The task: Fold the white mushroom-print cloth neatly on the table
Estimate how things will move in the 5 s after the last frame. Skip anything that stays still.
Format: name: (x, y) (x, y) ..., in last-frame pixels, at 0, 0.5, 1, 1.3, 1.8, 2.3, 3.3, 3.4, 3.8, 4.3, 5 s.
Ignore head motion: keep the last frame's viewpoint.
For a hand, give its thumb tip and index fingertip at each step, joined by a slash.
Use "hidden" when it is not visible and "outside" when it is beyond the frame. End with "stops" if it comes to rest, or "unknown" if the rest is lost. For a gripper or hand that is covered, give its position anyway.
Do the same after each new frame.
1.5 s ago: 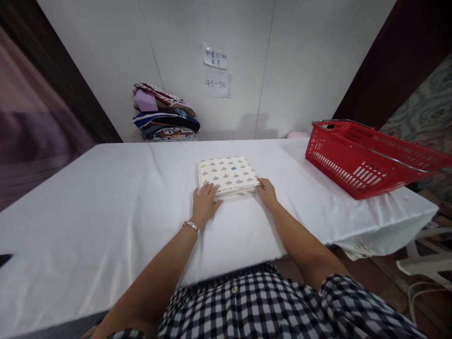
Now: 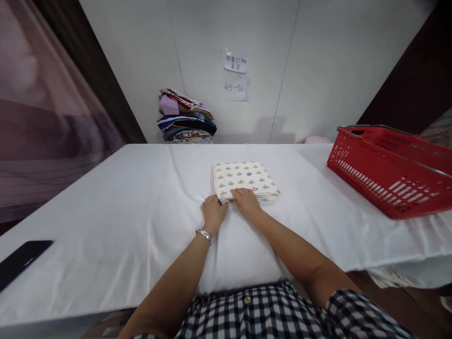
left hand: (225, 203)/(223, 203) (229, 203)/(224, 204) (225, 199)/(222, 198) (224, 201)/(221, 196) (224, 194)/(222, 195) (221, 197)/(212, 191) (236, 198)/(238, 196) stops
right hand: (235, 199)/(230, 192) (236, 195)/(233, 190) (235, 195)/(231, 189) (233, 199)/(228, 193) (238, 205)/(232, 196) (274, 195)/(270, 190) (261, 195)/(256, 193) (262, 195)/(257, 193) (261, 198)/(257, 196) stops

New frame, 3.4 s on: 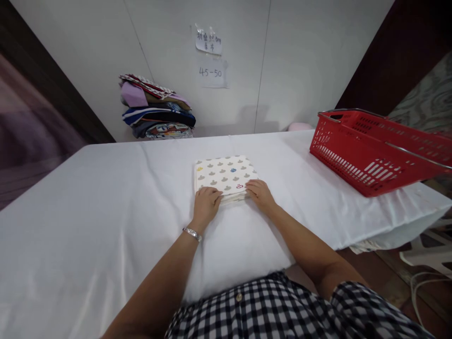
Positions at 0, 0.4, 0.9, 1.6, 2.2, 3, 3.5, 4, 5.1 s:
left hand: (221, 196)/(223, 195) (222, 200)/(225, 197) (222, 199)/(223, 197) (221, 199)/(223, 195) (220, 200)/(222, 193) (223, 198)/(230, 192) (226, 199)/(231, 190) (228, 197)/(229, 194) (231, 197)/(231, 196)

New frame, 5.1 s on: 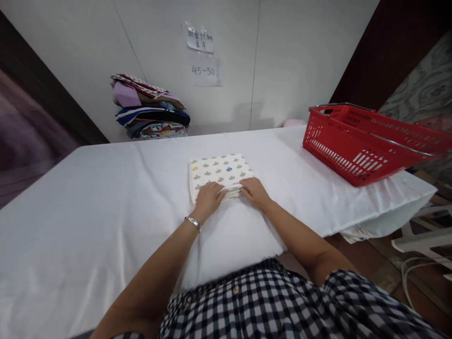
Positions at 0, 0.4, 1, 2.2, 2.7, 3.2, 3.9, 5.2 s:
left hand: (225, 191)/(225, 191) (226, 194)/(226, 189) (223, 194)/(224, 189) (212, 191)/(212, 183) (200, 184)/(201, 180) (193, 184)/(193, 186) (191, 172)/(190, 175) (203, 171)/(200, 166)
right hand: (242, 189)/(238, 184) (242, 189)/(237, 187) (242, 189)/(237, 185) (226, 198)/(222, 186) (238, 180)/(237, 173) (243, 175)/(243, 170) (243, 175)/(241, 171) (206, 177)/(205, 169)

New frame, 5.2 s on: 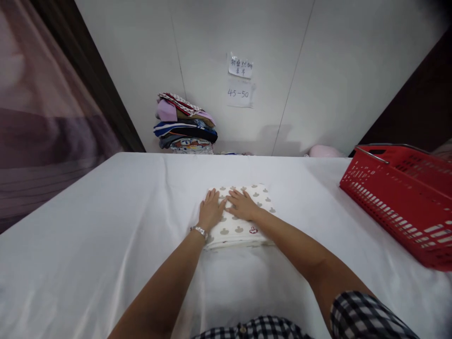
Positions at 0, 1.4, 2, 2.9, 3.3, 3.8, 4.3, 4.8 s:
white mushroom-print cloth: (240, 216) (242, 219) (248, 220) (237, 237) (238, 238) (247, 204) stops
left hand: (224, 201)/(221, 193) (246, 254)/(245, 227) (218, 233)/(227, 208) (219, 208)/(214, 204) (220, 210)/(215, 211) (224, 204)/(217, 200) (234, 217)/(236, 216) (232, 216)/(235, 218)
right hand: (227, 210)/(226, 198) (270, 211)/(263, 205) (277, 209)/(281, 202) (280, 218)/(282, 205) (270, 224)/(270, 203) (249, 200)/(244, 194) (256, 223)/(252, 219) (257, 218)/(252, 218)

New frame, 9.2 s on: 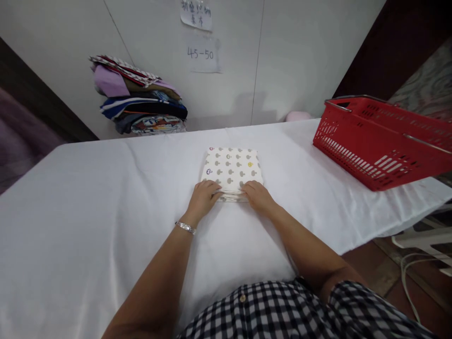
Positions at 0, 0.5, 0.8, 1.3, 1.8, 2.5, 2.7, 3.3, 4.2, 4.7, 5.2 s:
left hand: (222, 192)/(222, 191) (220, 196)/(220, 196) (220, 198)/(222, 196) (225, 198)/(226, 195) (227, 194)/(228, 195) (227, 197)/(228, 199) (228, 199)/(229, 199) (231, 201)/(235, 192) (231, 199)/(232, 203) (223, 192)/(219, 201) (232, 199)/(233, 188)

